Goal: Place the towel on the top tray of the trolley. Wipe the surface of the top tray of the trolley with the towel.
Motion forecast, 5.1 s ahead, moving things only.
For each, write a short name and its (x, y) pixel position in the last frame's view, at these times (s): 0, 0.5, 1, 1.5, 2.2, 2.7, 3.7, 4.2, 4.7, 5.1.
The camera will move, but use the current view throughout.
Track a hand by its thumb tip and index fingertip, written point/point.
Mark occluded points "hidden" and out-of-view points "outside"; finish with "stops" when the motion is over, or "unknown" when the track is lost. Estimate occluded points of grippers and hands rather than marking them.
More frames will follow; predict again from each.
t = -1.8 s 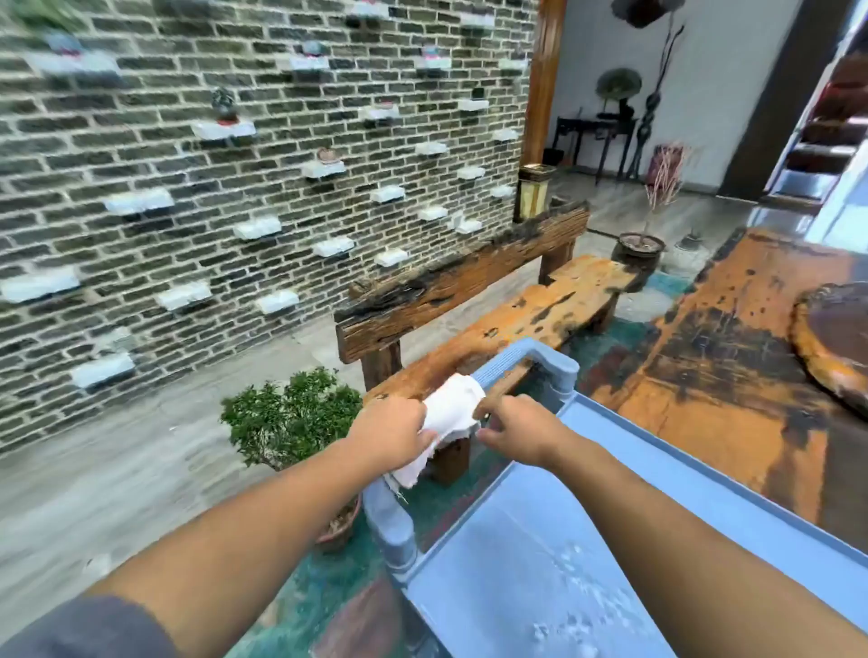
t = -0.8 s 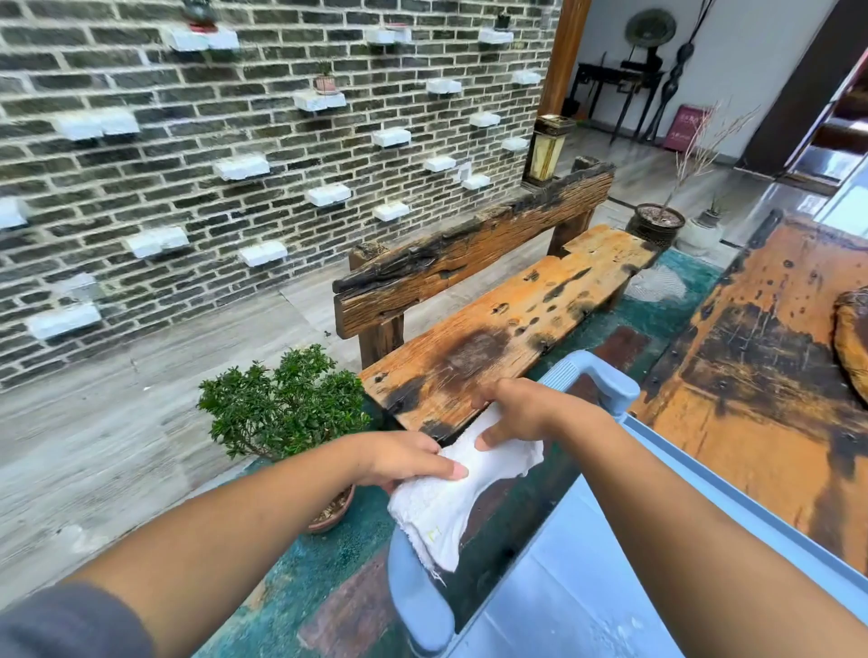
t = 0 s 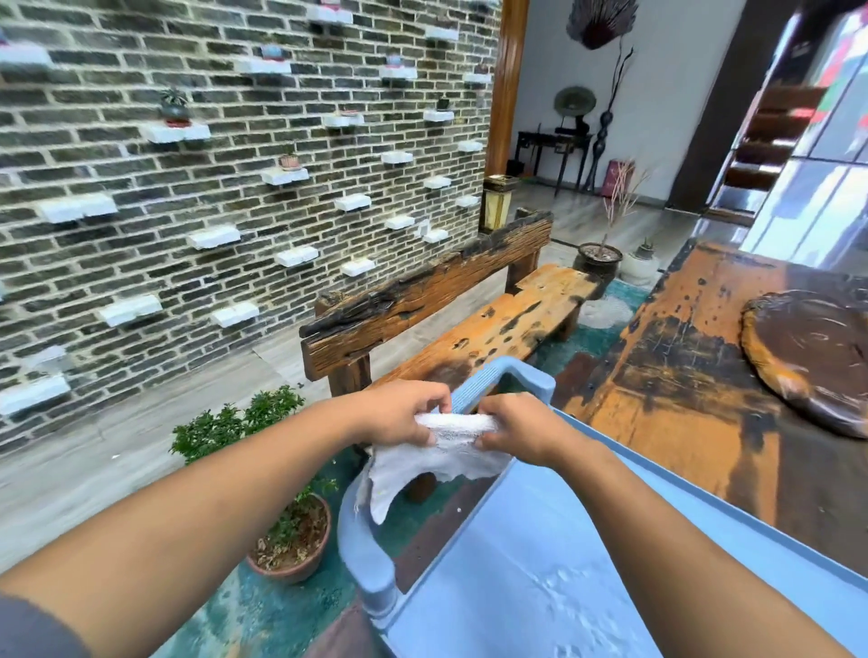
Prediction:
white towel: (434, 456) (609, 563) outside outside outside outside (701, 556) (690, 599) outside outside
left hand: (435, 437)/(446, 417) (550, 525)/(540, 515) (509, 594)/(507, 592) (484, 601)/(477, 588) (591, 525)/(613, 520) (602, 527)/(636, 512) (603, 518)/(627, 502) (621, 528)/(626, 495) (639, 541)/(633, 505) (701, 635)/(731, 607)
right hand: (475, 440)/(487, 429) (669, 554)/(679, 553) outside outside outside/(475, 646) outside/(477, 637) (668, 534)/(672, 504) (655, 576)/(670, 539) outside outside

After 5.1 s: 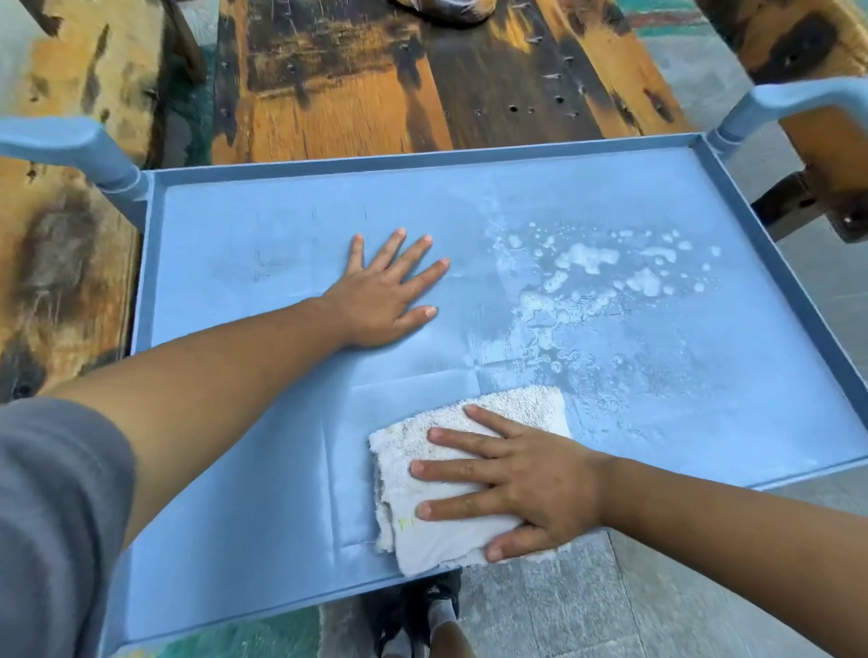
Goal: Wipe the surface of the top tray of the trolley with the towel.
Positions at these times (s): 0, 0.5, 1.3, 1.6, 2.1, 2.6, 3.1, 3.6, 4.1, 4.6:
white towel: (471, 478) (492, 376) (494, 215) (514, 272) (551, 418) (597, 406) (578, 279) (555, 204) (633, 274) (685, 399)
left hand: (432, 305)/(443, 258) (429, 284)/(443, 252) (432, 276)/(417, 235) (422, 271)/(413, 231) (457, 286)/(455, 253) (506, 290)/(476, 246) (510, 271)/(491, 244) (525, 287)/(530, 247) (535, 285)/(540, 242) (536, 274)/(529, 238)
right hand: (479, 536)/(423, 486) (473, 423)/(440, 357) (453, 229)/(457, 180) (463, 291)/(482, 233) (501, 457)/(505, 372) (586, 460)/(547, 384) (547, 309)/(521, 256) (519, 206)/(531, 163) (582, 279)/(624, 235) (648, 456)/(644, 360)

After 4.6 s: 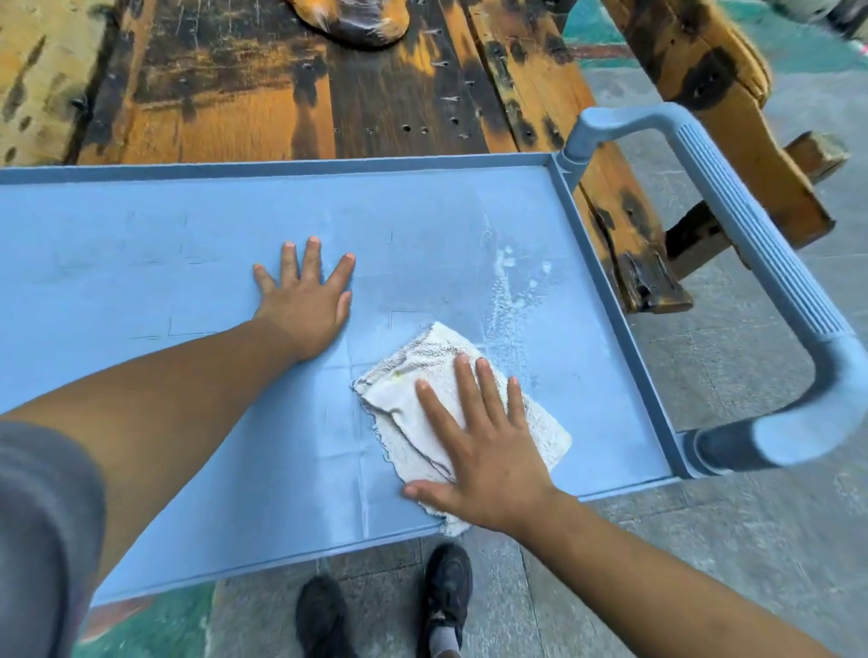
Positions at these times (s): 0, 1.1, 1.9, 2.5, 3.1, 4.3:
white towel: (458, 423) (469, 212) (566, 397) (554, 304) (526, 219) (518, 205)
left hand: (344, 291)/(346, 254) (412, 277)/(402, 240) stops
right hand: (407, 483)/(427, 381) (424, 224)/(451, 178) (502, 412)/(564, 352) (506, 328)/(536, 264) (481, 238)/(512, 189) (474, 221)/(504, 173)

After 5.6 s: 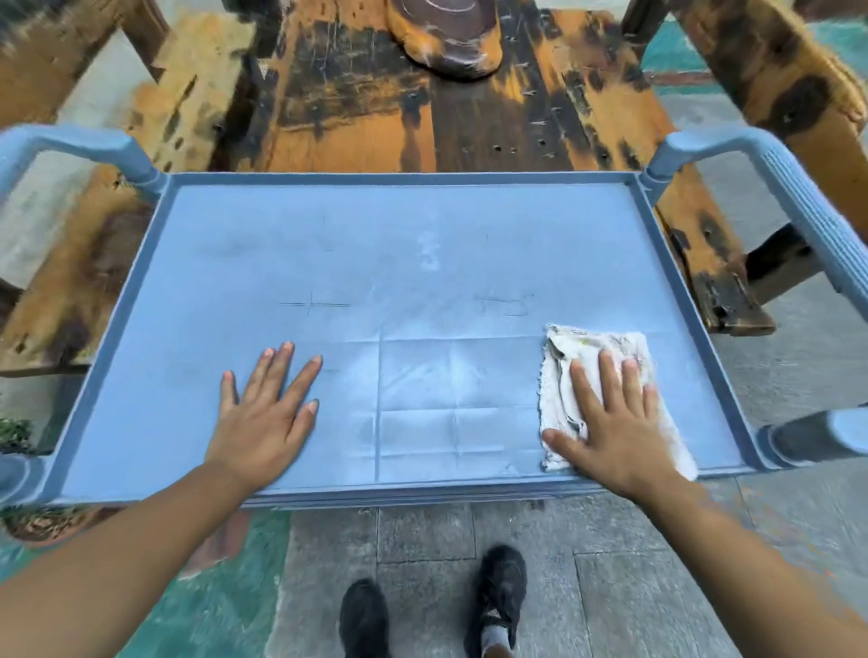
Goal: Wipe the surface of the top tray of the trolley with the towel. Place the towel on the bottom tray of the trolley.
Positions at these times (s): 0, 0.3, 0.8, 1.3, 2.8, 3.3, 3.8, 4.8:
white towel: (610, 403) (373, 424) (366, 437) (348, 453) (152, 585) (259, 539) (289, 494) (289, 472)
left hand: (309, 401)/(311, 359) (292, 401)/(299, 360) (363, 369)/(397, 325) (345, 399)/(340, 395) (75, 594)/(66, 578) (222, 521)/(215, 526) (257, 458)/(258, 458) (272, 395)/(278, 390)
right hand: (549, 428)/(581, 359) (323, 474)/(342, 388) (416, 427)/(440, 387) (404, 453)/(410, 459) (244, 559)/(244, 557) (299, 520)/(313, 514) (317, 462)/(328, 463) (275, 473)/(249, 458)

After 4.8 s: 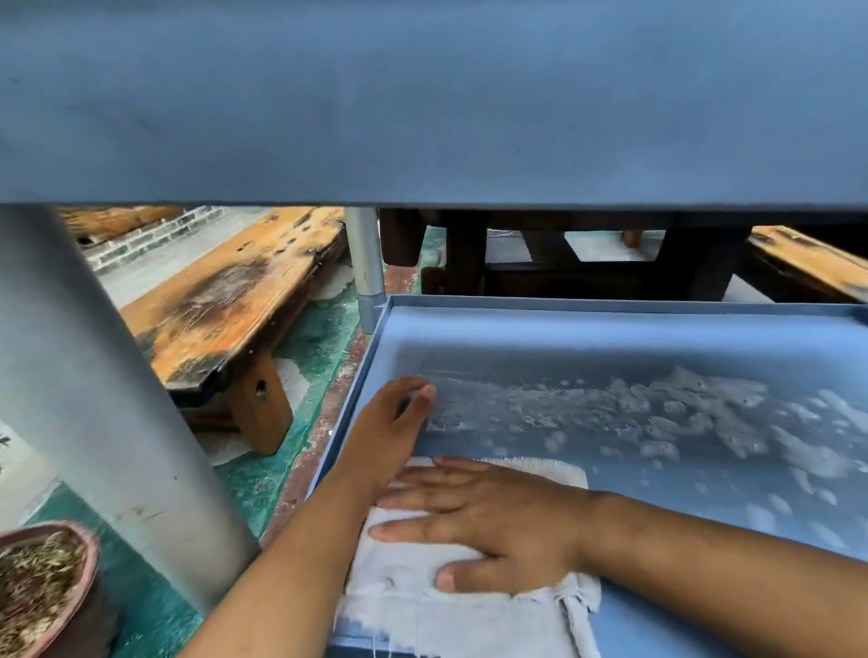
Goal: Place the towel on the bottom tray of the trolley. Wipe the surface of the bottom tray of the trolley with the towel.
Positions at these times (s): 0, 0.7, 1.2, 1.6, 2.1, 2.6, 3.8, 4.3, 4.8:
white towel: (468, 559) (519, 358) (536, 400) (614, 535) (650, 550) (619, 377) (833, 548) (856, 547) (795, 561)
left hand: (432, 387)/(437, 389) (479, 447)/(461, 393) (462, 427)/(460, 385) (459, 424)/(454, 387) (528, 403)/(528, 400) (583, 440)/(560, 388) (570, 429)/(562, 390) (591, 418)/(588, 399) (616, 433)/(587, 399)
right hand: (432, 558)/(380, 508) (494, 349)/(492, 321) (494, 392)/(492, 354) (580, 565)/(535, 481) (656, 600)/(590, 518) (595, 383)/(589, 339) (821, 582)/(765, 487) (839, 597)/(773, 491) (795, 645)/(725, 510)

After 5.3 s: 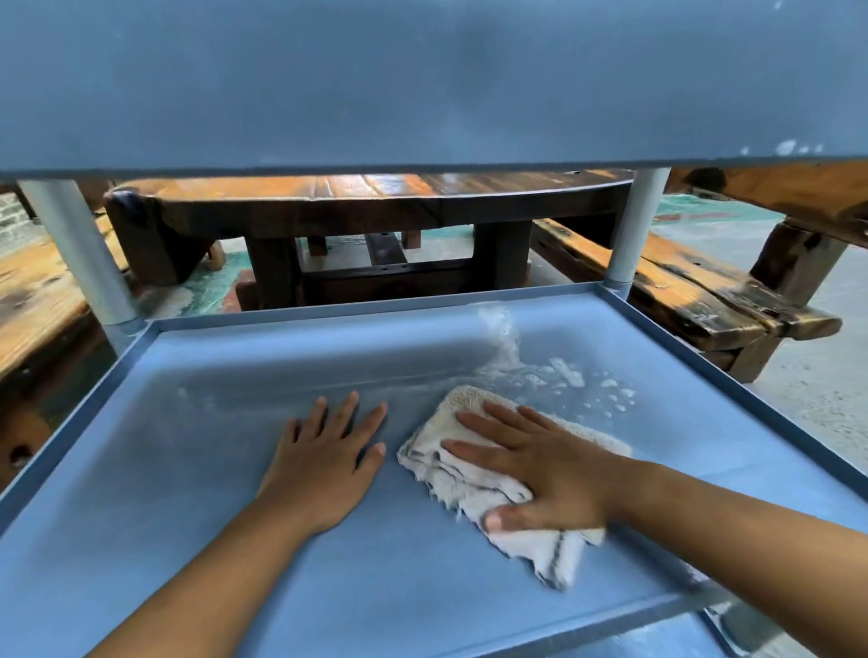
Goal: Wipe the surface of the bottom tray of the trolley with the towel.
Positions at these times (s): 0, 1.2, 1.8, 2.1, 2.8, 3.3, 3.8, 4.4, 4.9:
white towel: (509, 478) (515, 348) (609, 502) (665, 493) (550, 384) (539, 315) (581, 311) (581, 314) (618, 358)
left hand: (379, 442)/(382, 398) (385, 443)/(379, 400) (383, 443)/(376, 401) (381, 440)/(375, 400) (492, 402)/(476, 371) (502, 405)/(493, 366) stops
right hand: (486, 516)/(451, 437) (465, 346)/(492, 320) (596, 541)/(565, 459) (659, 527)/(614, 449) (530, 404)/(516, 356) (514, 319)/(525, 292) (551, 300)/(568, 291) (560, 316)/(565, 293) (583, 346)/(626, 321)

